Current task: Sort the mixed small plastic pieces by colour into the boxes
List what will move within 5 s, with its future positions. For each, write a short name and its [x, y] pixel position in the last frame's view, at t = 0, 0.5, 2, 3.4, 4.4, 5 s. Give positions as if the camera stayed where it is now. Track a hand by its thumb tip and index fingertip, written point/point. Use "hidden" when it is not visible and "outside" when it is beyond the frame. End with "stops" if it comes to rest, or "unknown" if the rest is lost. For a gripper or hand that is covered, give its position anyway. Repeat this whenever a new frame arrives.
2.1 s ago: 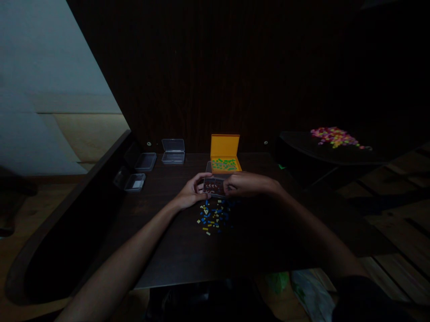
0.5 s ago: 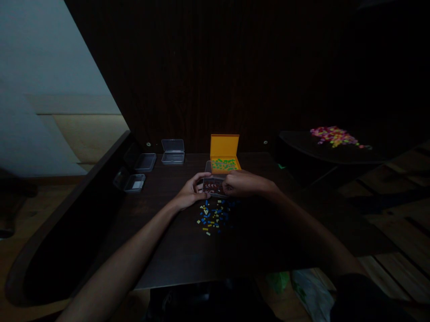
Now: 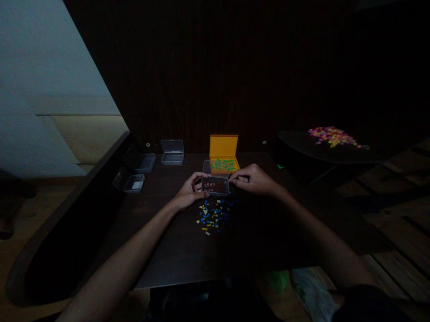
clear hinged box with red pieces: [216, 182] [203, 171] [197, 158] stops
clear hinged plastic box: [173, 155] [173, 155] [173, 155] [173, 155] [166, 154] [203, 164]
left hand: [210, 197]/[206, 179] [204, 186]/[187, 167] [208, 164]/[186, 156] [196, 168]/[184, 159] [172, 171]/[175, 165] [201, 183]/[206, 178]

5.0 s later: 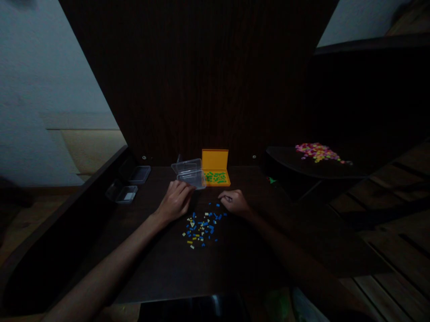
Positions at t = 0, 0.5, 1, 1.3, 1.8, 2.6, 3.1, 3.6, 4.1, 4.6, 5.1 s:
clear hinged plastic box: [191, 177] [196, 187] [196, 189] [197, 190] [194, 189] [195, 190] [197, 190] [197, 190] [198, 191] stops
left hand: [189, 195]/[195, 190] [194, 202]/[199, 201] [195, 202]/[198, 202] [196, 205]/[200, 199] [190, 200]/[185, 180] [192, 203]/[181, 175] [194, 203]/[186, 178] [194, 204]/[185, 179] [194, 204]/[186, 179] [195, 206]/[188, 181] [195, 205]/[189, 184]
right hand: [223, 199]/[218, 201] [223, 199]/[217, 200] [221, 201]/[213, 200] [219, 207]/[211, 203] [219, 207]/[211, 204] [219, 206]/[219, 207] [218, 206]/[218, 205] [216, 207]/[211, 204] [220, 208]/[216, 205] [224, 210]/[222, 207] [224, 210]/[224, 209]

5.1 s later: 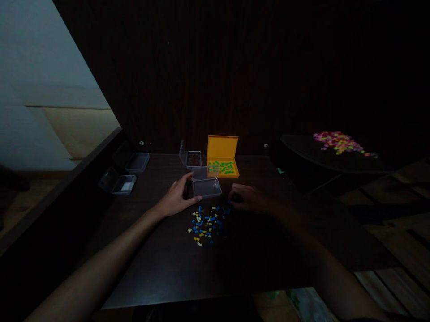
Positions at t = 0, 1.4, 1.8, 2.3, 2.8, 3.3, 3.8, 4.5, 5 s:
small blue plastic piece: hidden hidden hidden hidden [201, 209] [211, 196] [218, 190] stops
left hand: [200, 198]/[193, 174] [204, 201]/[198, 175] [207, 204]/[202, 177] [206, 202]/[200, 177] stops
right hand: [232, 203]/[231, 201] [225, 192]/[225, 191] [221, 191]/[221, 190] [221, 188]/[219, 188] [207, 211]/[201, 209] [214, 199]/[212, 197] [219, 193]/[221, 192] [234, 213]/[230, 206] [230, 215]/[228, 212]

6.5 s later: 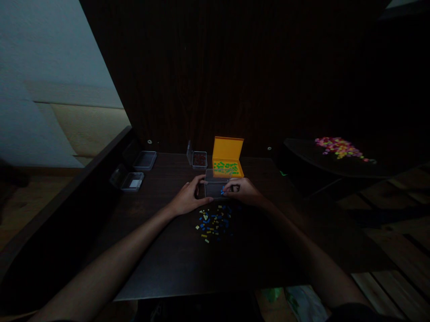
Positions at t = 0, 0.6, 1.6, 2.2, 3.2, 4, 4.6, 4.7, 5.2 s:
right hand: [224, 193]/[223, 193] [228, 193]/[223, 192] [228, 194]/[221, 193] [232, 199]/[224, 197] [232, 197]/[232, 197] [225, 191]/[223, 193] [233, 210]/[231, 211] stops

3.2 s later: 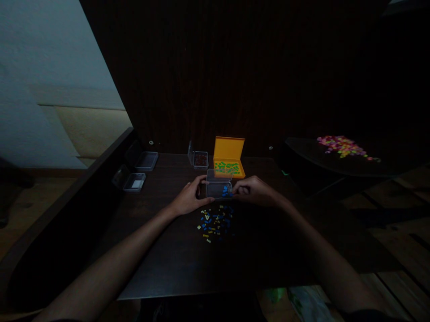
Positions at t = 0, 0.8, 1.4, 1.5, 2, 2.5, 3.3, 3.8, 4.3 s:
right hand: [233, 197]/[234, 197] [227, 191]/[224, 193] [234, 210]/[232, 211] [234, 210]/[232, 211] [236, 212]/[232, 212] [235, 210]/[230, 210] [234, 209]/[231, 210] [237, 209]/[233, 210] [235, 213]/[232, 209]

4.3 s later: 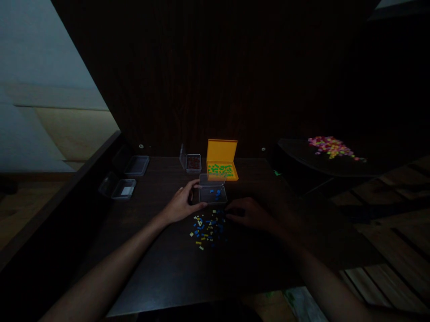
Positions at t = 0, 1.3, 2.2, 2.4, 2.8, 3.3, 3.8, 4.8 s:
right hand: [228, 217]/[226, 213] [231, 217]/[228, 214] [225, 200]/[224, 198] [216, 196]/[215, 193] [216, 197]/[215, 193] [227, 217]/[221, 210] [223, 214]/[218, 210] [207, 195]/[207, 195]

